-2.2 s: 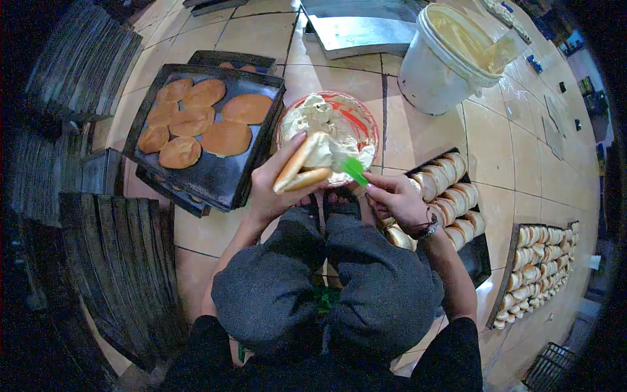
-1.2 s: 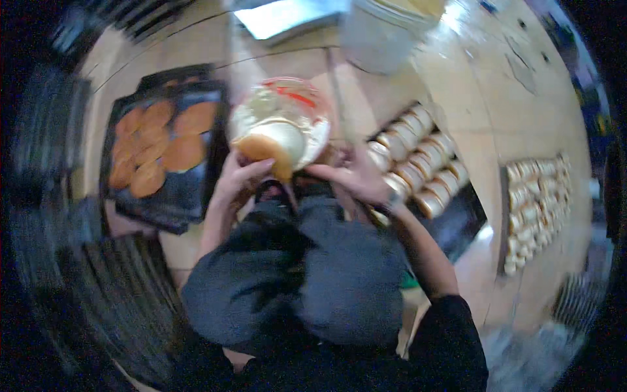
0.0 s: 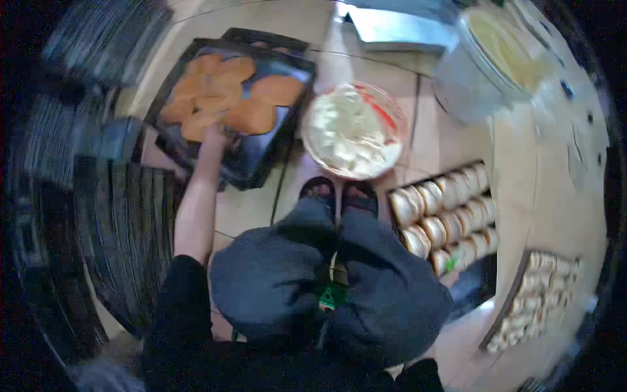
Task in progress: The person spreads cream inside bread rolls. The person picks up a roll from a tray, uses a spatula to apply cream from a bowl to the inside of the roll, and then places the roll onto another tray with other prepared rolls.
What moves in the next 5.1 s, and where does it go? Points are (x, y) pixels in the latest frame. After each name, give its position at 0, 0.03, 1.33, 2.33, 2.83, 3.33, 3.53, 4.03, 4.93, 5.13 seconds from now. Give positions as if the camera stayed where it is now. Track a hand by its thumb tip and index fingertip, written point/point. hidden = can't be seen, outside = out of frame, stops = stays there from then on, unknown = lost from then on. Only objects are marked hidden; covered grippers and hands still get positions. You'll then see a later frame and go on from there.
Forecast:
green spatula: (452, 263) (451, 260) (401, 81) (346, 70) (362, 108) (371, 161) (355, 166) (362, 138) (345, 116) (322, 136)
oval bread roll: (250, 117) (250, 117) (203, 107) (283, 139) (217, 127) (228, 156) (229, 155) (264, 162) (293, 158) (298, 152)
oval bread roll: (276, 90) (276, 90) (298, 100) (224, 115) stops
left hand: (215, 125)/(220, 128) (216, 122)/(221, 125) (185, 117)/(191, 92) (230, 160)/(222, 115) (175, 152)/(199, 129) (218, 177)/(227, 147) (221, 171)/(225, 148) (223, 171)/(245, 150) (244, 156)/(279, 136) (250, 148)/(286, 129)
right hand: (433, 268)/(450, 259) (435, 268)/(452, 260) (358, 109)/(356, 95) (302, 131)/(304, 116) (376, 119)/(373, 112) (380, 162)/(385, 161) (362, 170)/(367, 169) (370, 147)/(373, 146) (363, 132)/(358, 115) (366, 136)/(340, 124)

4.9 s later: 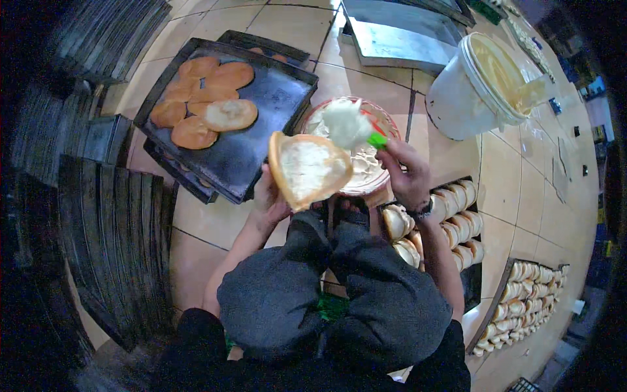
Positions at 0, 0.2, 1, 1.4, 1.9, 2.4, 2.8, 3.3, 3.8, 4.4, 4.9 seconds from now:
green spatula: (370, 136) (351, 155) (370, 173) (392, 197) (368, 181) (393, 189) (431, 155) (484, 251) (428, 279) (467, 276) (461, 240)
oval bread roll: (309, 170) (316, 166) (280, 129) (300, 158) (328, 153) (313, 152) (348, 168) (457, 257) (414, 282) hidden hidden
oval bread roll: (230, 115) (230, 115) (230, 115) (230, 115) (230, 115) (230, 115) (230, 115) (230, 115) (230, 115) (230, 115) (254, 100)
left hand: (263, 164)/(297, 146) (273, 157)/(308, 140) (287, 140)/(283, 121) (325, 179)/(304, 129) (331, 166)/(331, 130) (298, 138)/(310, 134) (341, 163)/(349, 157) (253, 115)/(261, 110) (207, 130)/(206, 121) (212, 112)/(216, 116) (245, 104)/(241, 99)
right hand: (385, 154)/(383, 137) (392, 161)/(372, 146) (401, 196)/(386, 176) (405, 221)/(401, 203) (393, 218)/(380, 197) (410, 216)/(406, 194) (399, 196)/(411, 174) (446, 271)/(476, 260) (406, 292)/(427, 288) (443, 276)/(453, 280) (433, 234)/(438, 244)

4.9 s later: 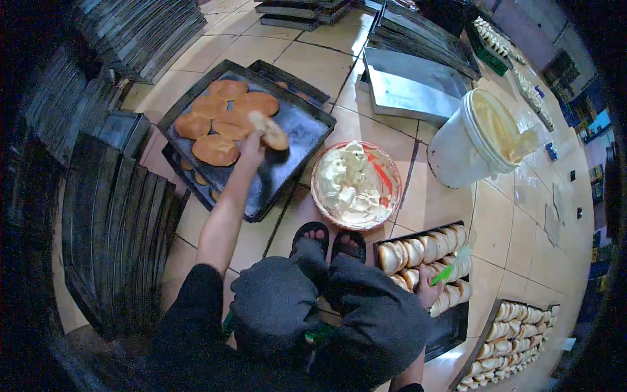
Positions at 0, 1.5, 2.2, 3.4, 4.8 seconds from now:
green spatula: (446, 271) (370, 168) (348, 183) (360, 181) (389, 198)
oval bread roll: (268, 130) (316, 220) (282, 197) (324, 172) (323, 185)
left hand: (259, 133)/(256, 127) (298, 228)/(315, 217) (248, 202)/(268, 185) (314, 164)/(321, 158) (314, 178)/(318, 172)
right hand: (420, 267)/(424, 276) (371, 192)/(366, 186) (348, 187)/(349, 193) (395, 206)/(380, 185) (396, 232)/(395, 212)

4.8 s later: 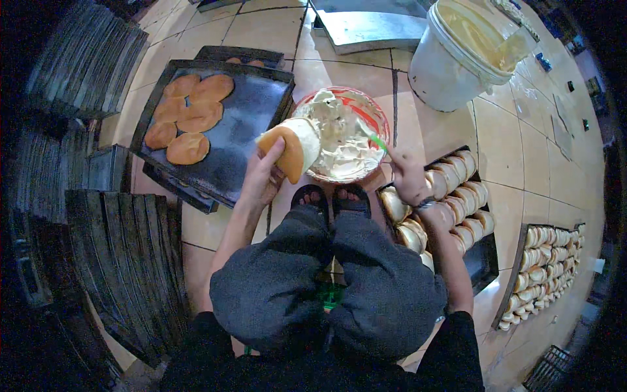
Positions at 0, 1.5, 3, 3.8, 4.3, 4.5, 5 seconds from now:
green spatula: (376, 140) hidden hidden (293, 59) (200, 93) (207, 83) (245, 62)
oval bread roll: (160, 135) (160, 135) (133, 155) (94, 114) (76, 131) (76, 150) (101, 118)
cluster of stuck-together bread rolls: (194, 112) (194, 112) (170, 152) (161, 139) (128, 165) (124, 168) (196, 179)
black baking tray: (213, 129) (212, 125) (206, 161) stops
left hand: (281, 143)/(285, 135) (253, 197)/(237, 189) (126, 158)/(124, 154) (63, 108)/(73, 100) (47, 139)/(61, 128) (52, 147)/(63, 138) (75, 137)/(75, 125)
right hand: (394, 176)/(388, 154) (420, 269)/(434, 260) (429, 233)/(436, 231) (272, 81)/(274, 101) (181, 122)/(184, 125) (191, 110)/(196, 109) (228, 101)/(241, 100)

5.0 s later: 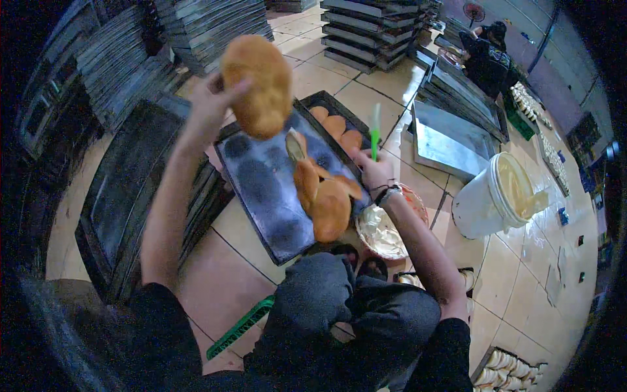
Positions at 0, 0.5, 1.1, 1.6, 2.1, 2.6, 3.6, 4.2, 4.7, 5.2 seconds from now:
green spatula: (375, 137) (425, 148) (447, 189) (458, 193) (414, 220) (397, 206) (361, 210) (376, 209) (391, 221) (371, 226)
oval bread roll: (257, 86) (367, 160) (391, 211) (389, 223) (308, 184) (299, 254) (267, 224) (244, 234) (283, 223) (284, 226)
black baking tray: (287, 183) (287, 183) (287, 183) (287, 183) (287, 183) (298, 184) (296, 168) stops
left hand: (247, 81)/(247, 71) (359, 165)/(358, 133) (394, 202)/(401, 184) (396, 226)/(398, 196) (312, 184)/(316, 173) (288, 237)/(307, 237) (270, 210)/(274, 209) (246, 223)/(252, 220) (274, 210)/(289, 205) (269, 220)/(284, 211)
right hand: (351, 155)/(355, 159) (397, 176)/(399, 167) (424, 214)/(421, 203) (427, 211)/(417, 198) (423, 227)/(424, 228) (399, 217)/(397, 221) (365, 221)/(367, 221) (389, 213)/(391, 212) (405, 228)/(403, 227) (380, 233)/(380, 230)

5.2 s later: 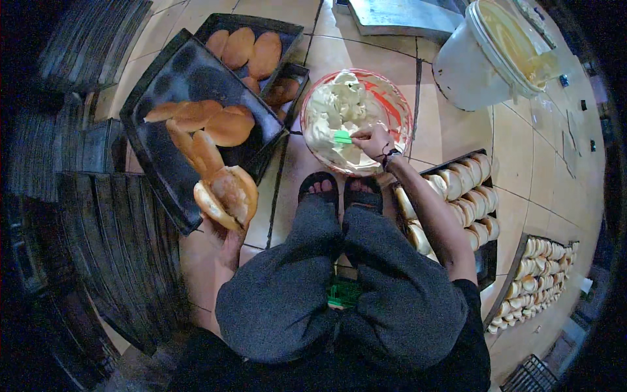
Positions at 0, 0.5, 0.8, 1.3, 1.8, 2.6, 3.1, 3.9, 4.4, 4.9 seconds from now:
green spatula: (341, 136) (374, 122) (380, 112) (395, 120) (365, 134) (392, 157) (365, 177) (409, 172) (374, 175) (484, 111)
oval bread roll: (226, 197) (272, 166) (314, 149) (326, 131) (308, 104) (338, 144) (321, 127) (338, 140) (341, 129) (431, 159)
left hand: (198, 209)/(214, 183) (235, 172)/(261, 151) (277, 144)/(302, 133) (300, 128)/(318, 113) (299, 102)/(305, 88) (356, 165)/(343, 116) (336, 141)/(323, 106) (330, 129)/(343, 121) (329, 115)/(335, 107) (408, 172)/(414, 129)
right hand: (355, 141)/(355, 138) (390, 132)/(391, 126) (400, 129)/(400, 120) (439, 133)/(423, 115) (413, 154)/(393, 133) (413, 184)/(407, 170) (409, 208)/(395, 177) (432, 196)/(428, 177) (417, 203)/(408, 181) (436, 200)/(472, 163)

